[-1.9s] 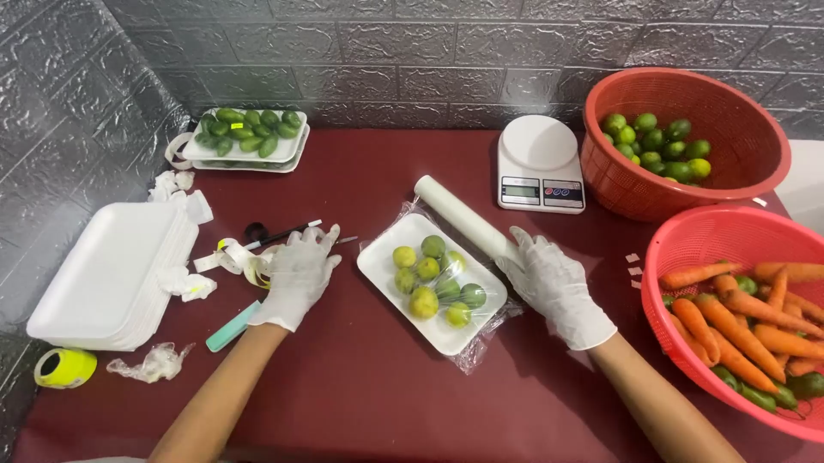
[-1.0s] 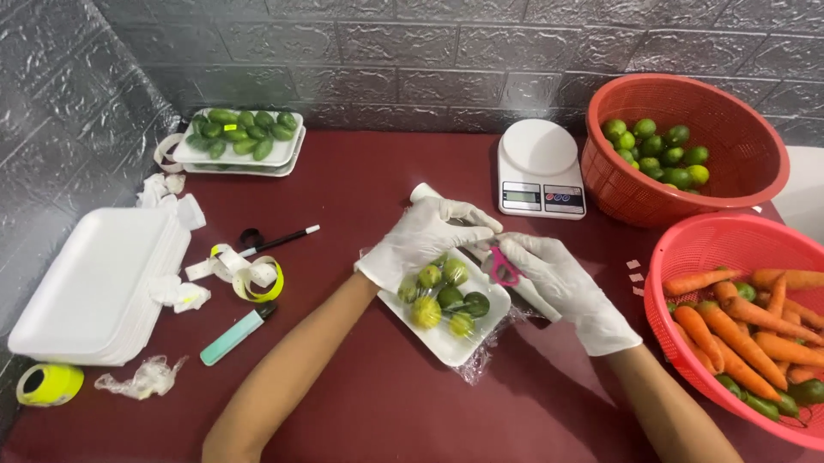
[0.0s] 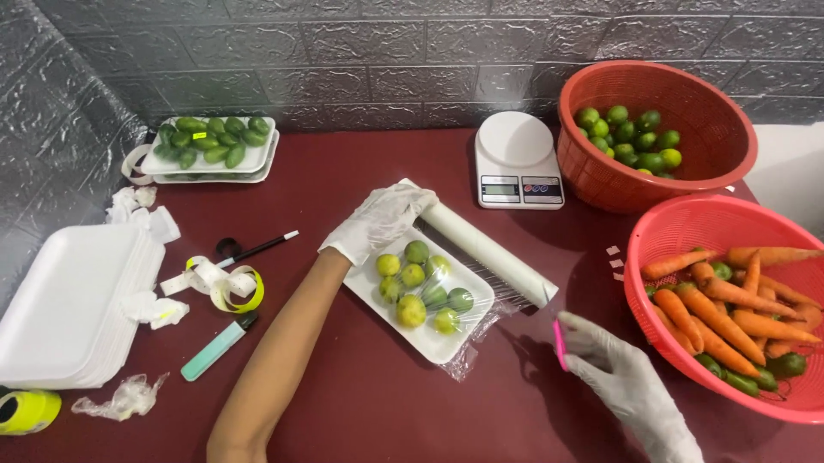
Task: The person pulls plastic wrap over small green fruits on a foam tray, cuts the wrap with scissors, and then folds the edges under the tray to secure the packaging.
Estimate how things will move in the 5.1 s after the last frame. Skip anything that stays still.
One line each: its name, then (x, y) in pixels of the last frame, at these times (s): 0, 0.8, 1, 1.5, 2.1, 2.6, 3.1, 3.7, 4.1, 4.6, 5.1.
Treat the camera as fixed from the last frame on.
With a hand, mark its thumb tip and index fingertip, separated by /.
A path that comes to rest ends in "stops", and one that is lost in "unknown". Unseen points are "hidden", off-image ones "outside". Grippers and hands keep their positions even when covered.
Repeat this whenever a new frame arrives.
roll of plastic wrap: (478, 244) (478, 245) (478, 244) (479, 245) (477, 244) (470, 241) (470, 240) (469, 240) (471, 238) (468, 235) (461, 229)
pink-handled scissors: (558, 329) (553, 317) (553, 319) (550, 310) (526, 294) (516, 283) (503, 273) (502, 271) (491, 264) (477, 256) (463, 241)
left hand: (424, 198)/(429, 218) (420, 194)/(436, 206) (420, 195)/(434, 205) (417, 197)/(434, 205) (417, 197)/(436, 202) (431, 193)/(438, 196) stops
right hand: (560, 363)/(557, 317) (558, 324)/(553, 303) (583, 356)/(557, 310) (578, 343)/(548, 302) (547, 340)/(529, 287) (542, 297)/(510, 280) (519, 285)/(502, 274) (523, 285)/(502, 274) (513, 274)/(495, 259) (499, 266)/(480, 251) (487, 254)/(471, 242)

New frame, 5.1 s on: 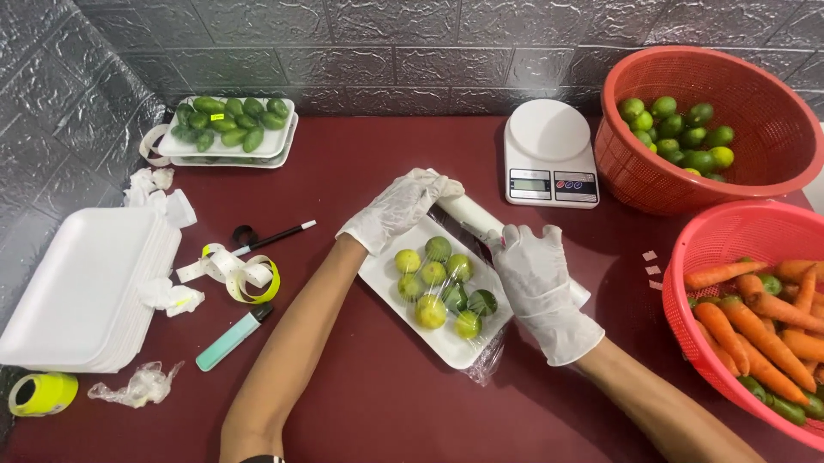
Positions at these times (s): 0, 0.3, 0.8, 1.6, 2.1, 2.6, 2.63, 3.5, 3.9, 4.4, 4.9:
roll of plastic wrap: (489, 229) (480, 221) (468, 211) (459, 205) (442, 193) (442, 193) (440, 192) (375, 177) (379, 170) stops
pink-handled scissors: (489, 239) (481, 233) (470, 225) (458, 219) (443, 204) (446, 203) (448, 203) (576, 295) (572, 281) stops
left hand: (454, 180)/(469, 194) (452, 180)/(469, 193) (451, 180)/(468, 193) (401, 155)/(425, 184) (395, 155)/(424, 181) (406, 165)/(422, 182) (410, 170)/(422, 182) (294, 157)/(288, 158) (440, 214)/(448, 204) (441, 223)/(442, 216) (439, 214)/(437, 208)
right hand: (513, 254)/(498, 241) (502, 246)/(491, 236) (489, 231)/(479, 222) (478, 224)/(468, 221) (460, 210)/(454, 207) (460, 207)/(458, 206) (463, 210)/(461, 207) (564, 304)/(563, 291) (507, 294)/(514, 291) (507, 299)/(514, 286) (530, 304)/(529, 302)

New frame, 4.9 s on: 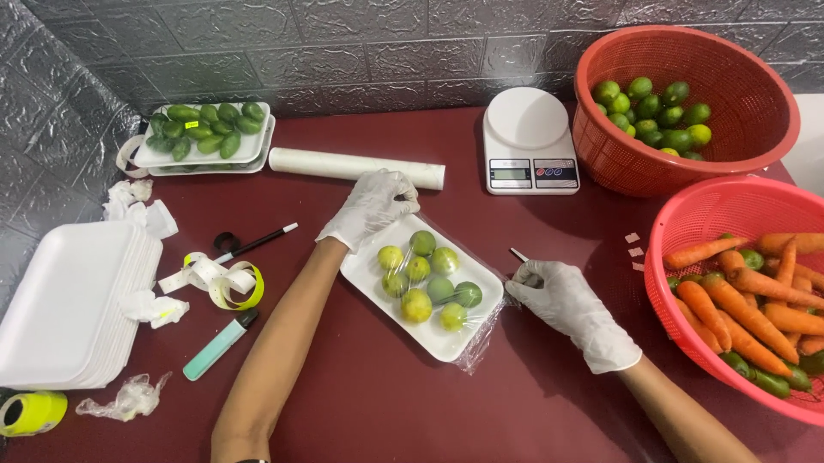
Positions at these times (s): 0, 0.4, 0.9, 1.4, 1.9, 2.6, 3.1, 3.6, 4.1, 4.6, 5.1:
white foam tray of limes covered in plastic wrap: (422, 284) (423, 284) (422, 284) (416, 290) (409, 306) (411, 307) (410, 308) (407, 304) (409, 315) (398, 313) (391, 309)
left hand: (421, 208)/(418, 202) (421, 206)/(420, 198) (380, 230)/(374, 227) (395, 227)/(392, 215) (435, 227)/(445, 203) (444, 223)/(451, 196) (456, 223)/(454, 210) (437, 229)/(437, 200) (420, 236)/(425, 223) (414, 259)/(432, 235) (397, 253)/(414, 234)
right hand: (513, 292)/(513, 291) (509, 293)/(509, 284) (501, 294)/(505, 284) (486, 332)/(486, 329) (465, 238)/(466, 239) (435, 260)/(442, 247) (433, 248)/(442, 246) (426, 271)/(436, 258) (429, 270)/(434, 259) (434, 284)/(448, 282) (452, 290)/(469, 306)

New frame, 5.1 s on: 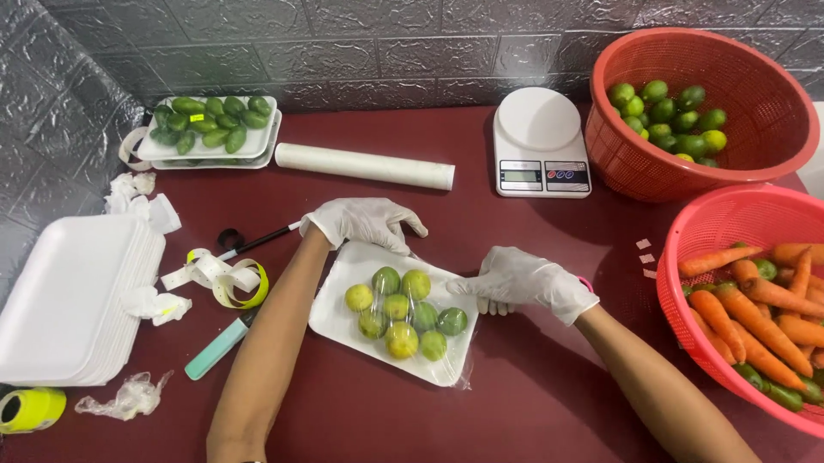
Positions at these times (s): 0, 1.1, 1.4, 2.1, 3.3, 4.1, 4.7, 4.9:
left hand: (404, 254)/(421, 235) (464, 282)/(480, 263) (473, 277)/(483, 264) (491, 273)/(486, 267) (477, 288)/(495, 268) (481, 286)/(487, 245) (442, 270)/(443, 267) (445, 274)/(444, 267)
right hand: (460, 295)/(477, 311) (493, 306)/(495, 303) (491, 305)/(493, 301) (492, 301)/(492, 293) (488, 293)/(483, 285) (456, 298)/(466, 279) (459, 292)/(464, 286) (459, 293)/(464, 286)

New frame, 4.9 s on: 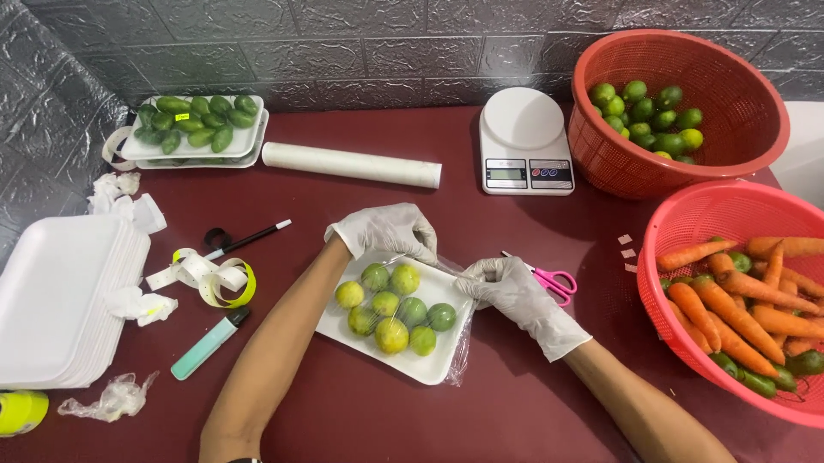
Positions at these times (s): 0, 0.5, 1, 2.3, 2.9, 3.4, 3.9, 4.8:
white foam tray of limes covered in plastic wrap: (391, 311) (400, 315) (403, 317) (439, 351) (440, 347) (438, 346) (437, 343) (432, 340)
left hand: (434, 269)/(433, 262) (446, 276)/(459, 259) (436, 258)/(436, 257) (459, 278)/(467, 261) (451, 248)/(450, 249) (444, 248)/(445, 243) (437, 245)/(440, 242) (442, 271)/(442, 264)
right hand: (448, 288)/(453, 281) (445, 290)/(450, 282) (450, 289)/(453, 288) (452, 294)/(459, 284) (454, 290)/(463, 285) (448, 281)/(455, 283) (445, 277)/(455, 276) (451, 304)/(453, 288)

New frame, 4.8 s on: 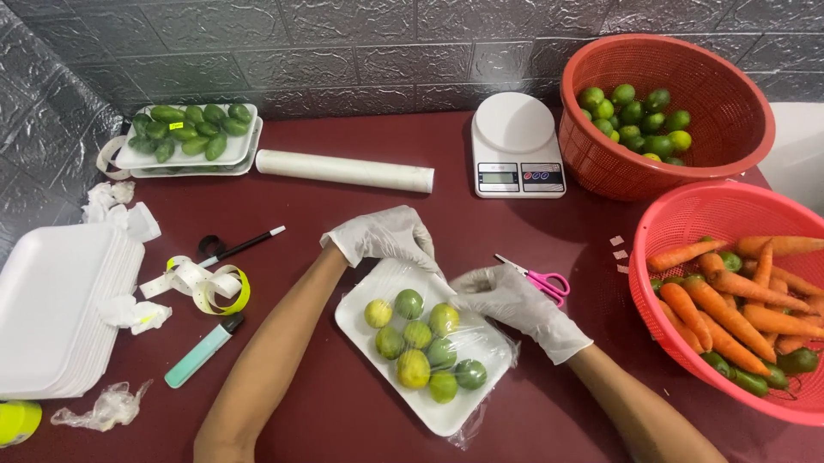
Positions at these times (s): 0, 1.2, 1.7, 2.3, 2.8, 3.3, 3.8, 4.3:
white foam tray of limes covered in plastic wrap: (425, 343) (408, 337) (395, 320) (408, 350) stops
left hand: (434, 275)/(435, 267) (448, 295)/(448, 289) (428, 266)/(428, 263) (452, 295)/(466, 273) (458, 267)/(457, 265) (413, 280)/(418, 270) (387, 300)/(392, 286) (458, 286)/(473, 265)
right hand: (443, 307)/(446, 291) (451, 293)/(460, 279) (456, 283)/(463, 273) (456, 284)/(462, 270) (453, 272)/(460, 265) (457, 296)/(461, 283) stops

